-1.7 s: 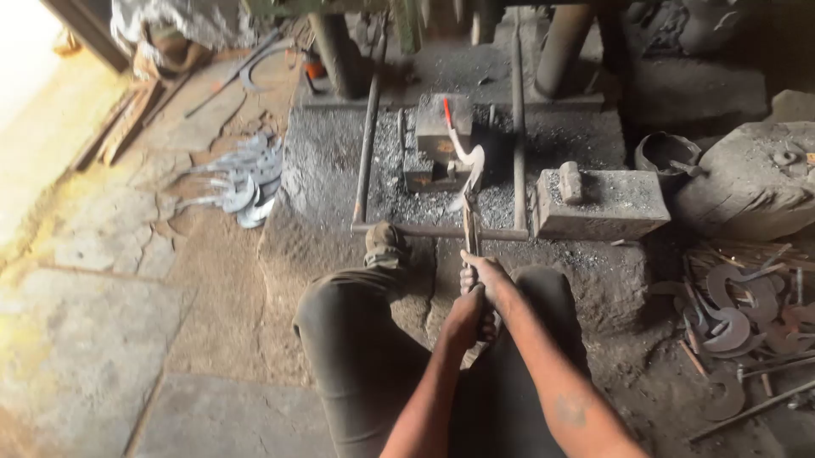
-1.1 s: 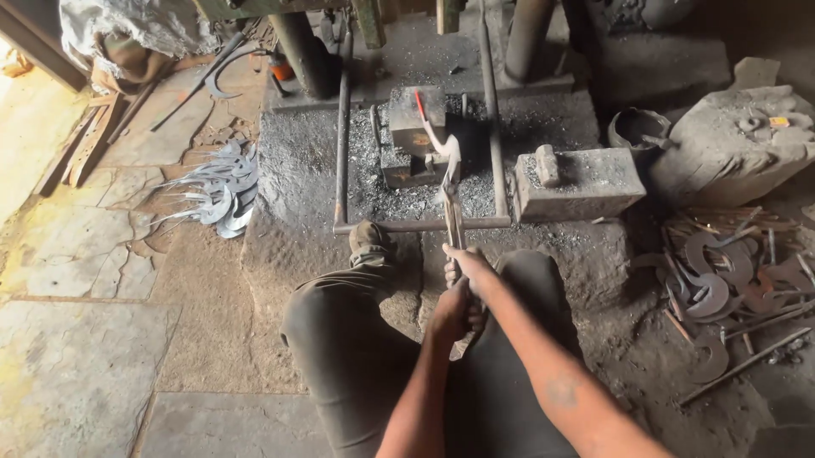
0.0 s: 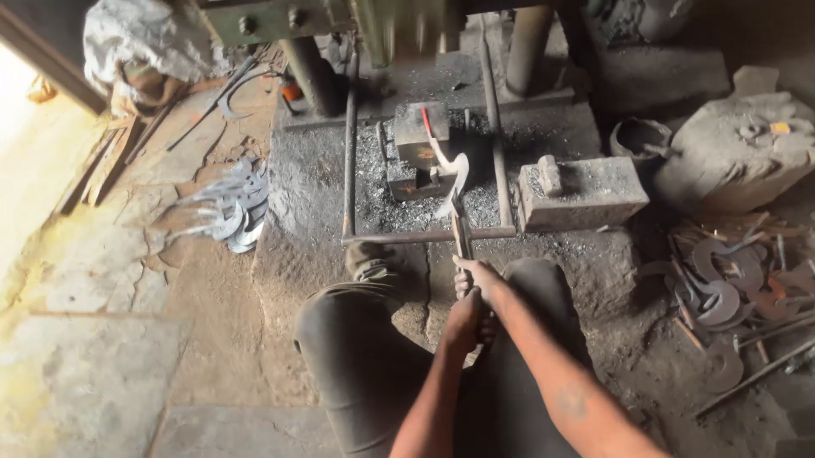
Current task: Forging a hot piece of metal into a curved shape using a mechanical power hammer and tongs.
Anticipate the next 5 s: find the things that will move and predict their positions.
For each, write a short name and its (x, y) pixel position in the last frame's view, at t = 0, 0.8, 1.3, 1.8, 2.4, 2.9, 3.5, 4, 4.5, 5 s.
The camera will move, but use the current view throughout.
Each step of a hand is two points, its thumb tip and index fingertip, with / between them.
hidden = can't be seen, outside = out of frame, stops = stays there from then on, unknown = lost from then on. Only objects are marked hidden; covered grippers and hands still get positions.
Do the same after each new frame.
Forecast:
long metal tongs: (461, 239) (490, 223) (464, 181) (453, 189) (451, 185) (437, 188) (441, 191) (443, 197) (447, 222) (452, 250)
curved sickle blade with tang: (455, 164) (495, 153) (454, 123) (439, 132) (439, 134) (415, 135) (417, 141) (417, 147) (421, 168) (426, 193)
left hand: (476, 288)/(485, 312) (494, 292)/(493, 301) (475, 237)/(472, 246) (472, 236)/(468, 244) (467, 233)/(464, 242) (465, 237)/(461, 244) (472, 244)/(466, 250) (472, 251)/(472, 261) (470, 280)/(472, 287) (481, 313)/(480, 321)
right hand: (453, 257)/(461, 269) (476, 227)/(480, 245) (456, 199)/(469, 209) (440, 213)/(446, 224) (448, 213)/(448, 222) (437, 215)/(439, 223) (438, 223)/(447, 232) (441, 222)/(443, 232) (442, 243)/(446, 258) (447, 275)/(452, 290)

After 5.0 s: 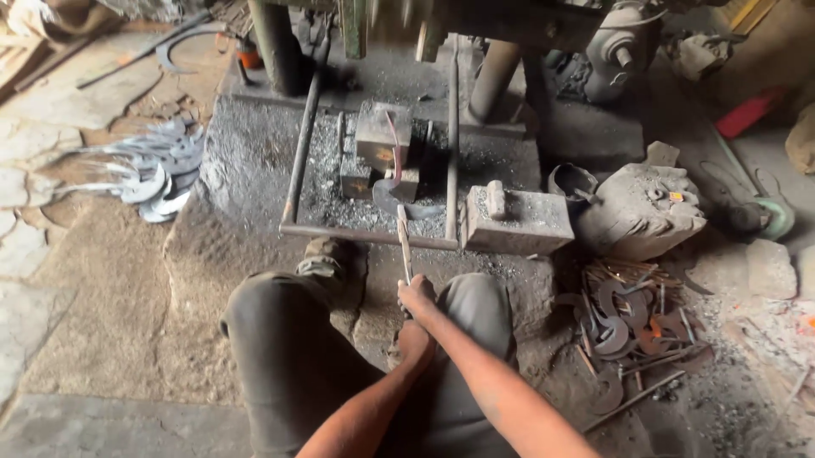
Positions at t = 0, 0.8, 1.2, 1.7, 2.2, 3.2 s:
long metal tongs: (406, 256) (381, 254) (379, 263) (348, 273) (281, 208) (684, 337)
curved sickle blade with tang: (390, 193) (398, 174) (394, 180) (282, 204) hidden hidden
left hand: (423, 322)/(421, 330) (373, 326)/(363, 329) (370, 348)/(368, 354) (432, 370)/(427, 372) unknown
right hand: (399, 280)/(401, 296) (366, 264)/(366, 282) (360, 280)/(361, 299) (349, 302)/(364, 313) (291, 220)/(307, 220) (637, 418)/(615, 410)

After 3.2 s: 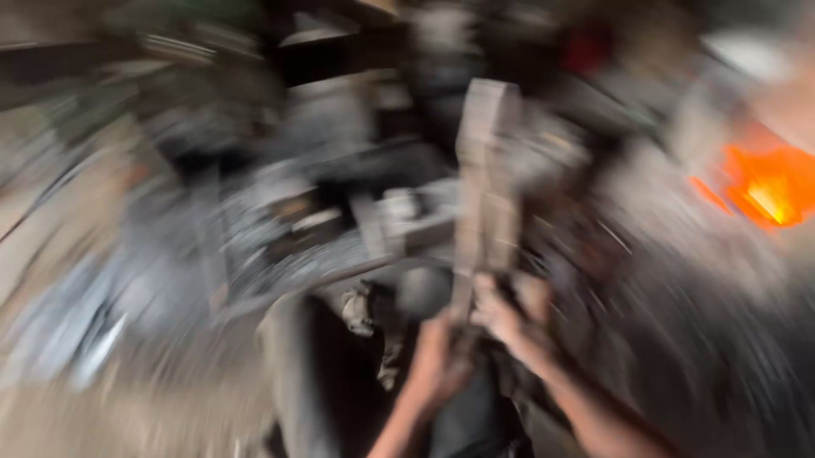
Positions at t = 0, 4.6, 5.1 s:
long metal tongs: (486, 216) (650, 233) (508, 220)
left hand: (462, 329)/(466, 310) (643, 245)/(632, 247) (496, 225)/(494, 235)

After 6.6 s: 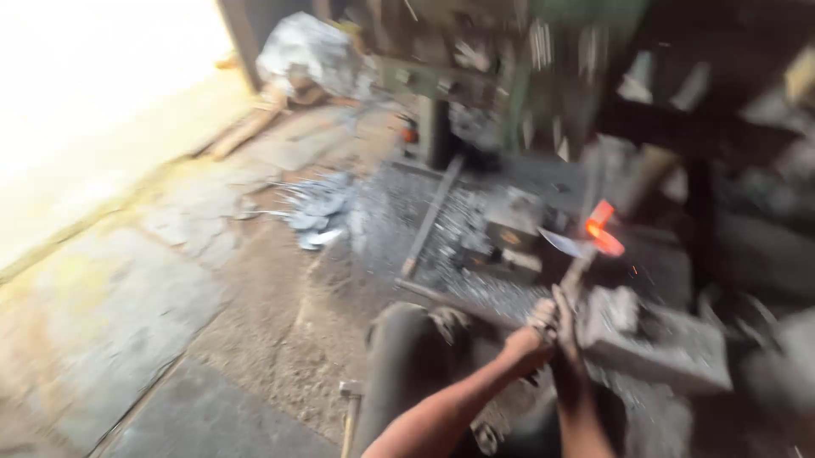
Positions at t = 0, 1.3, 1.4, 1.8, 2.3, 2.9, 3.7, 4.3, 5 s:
long metal tongs: (572, 286) (512, 269) (513, 269) (513, 265) (515, 266) (524, 274) (527, 282) (527, 296) (525, 301)
curved sickle blade with glowing tang: (596, 239) (523, 220) (524, 221) (523, 217) (523, 220) (530, 222) (536, 230) (539, 235) (529, 233)
left hand: (545, 313)/(529, 295) (516, 324)/(509, 333) (518, 325)/(517, 330) (514, 324)/(507, 330) (517, 321)/(508, 328) (530, 334)/(525, 341) (529, 338)/(521, 341) (521, 345)/(521, 366) (521, 350)/(526, 376)
right hand: (555, 285)/(558, 307) (515, 278)/(507, 289) (515, 279)/(508, 289) (517, 276)/(507, 287) (518, 277)/(510, 290) (528, 286)/(522, 300) (529, 292)/(524, 305) (515, 307)/(517, 325) (511, 316)/(513, 336)

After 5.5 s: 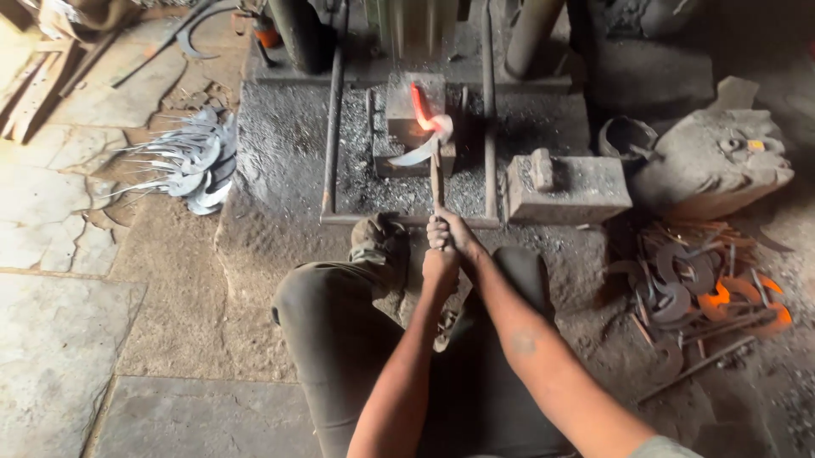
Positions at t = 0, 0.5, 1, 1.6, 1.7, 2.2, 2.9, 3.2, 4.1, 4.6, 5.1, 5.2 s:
left hand: (450, 241)/(455, 267) (444, 242)/(438, 250) (443, 245)/(439, 249) (449, 249)/(449, 274) (446, 246)/(447, 271) (441, 254)/(439, 266) (439, 239)/(445, 263) (442, 246)/(436, 253) (445, 243)/(443, 250) (447, 246)/(448, 273) (443, 238)/(440, 248) (442, 241)/(439, 249)

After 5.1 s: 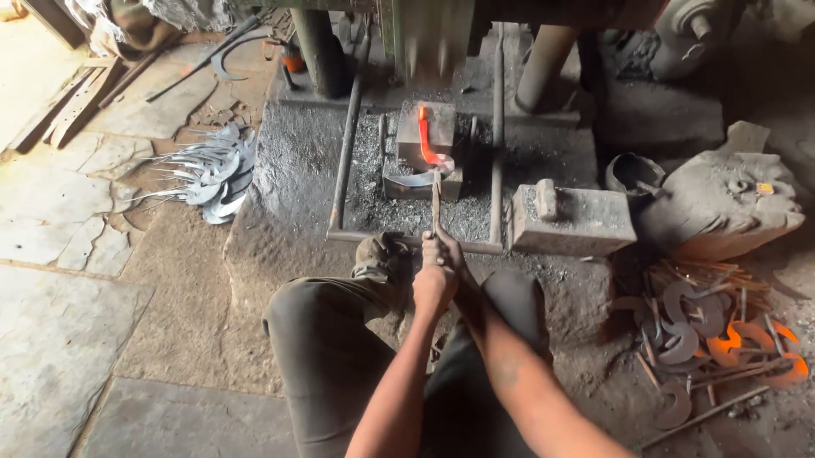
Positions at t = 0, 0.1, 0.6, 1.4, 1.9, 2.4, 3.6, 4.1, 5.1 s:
curved sickle blade with glowing tang: (439, 163) (439, 162) (435, 145) (446, 146) (442, 150) (443, 157) (443, 146) (449, 159) (450, 146)
left hand: (442, 261)/(439, 270) (442, 264)/(438, 271) (442, 264)/(447, 292) (443, 266)/(442, 285) (440, 260)/(442, 276) (438, 265)/(438, 276) (438, 263)/(442, 285) (446, 255)/(442, 259) (438, 261)/(444, 282)

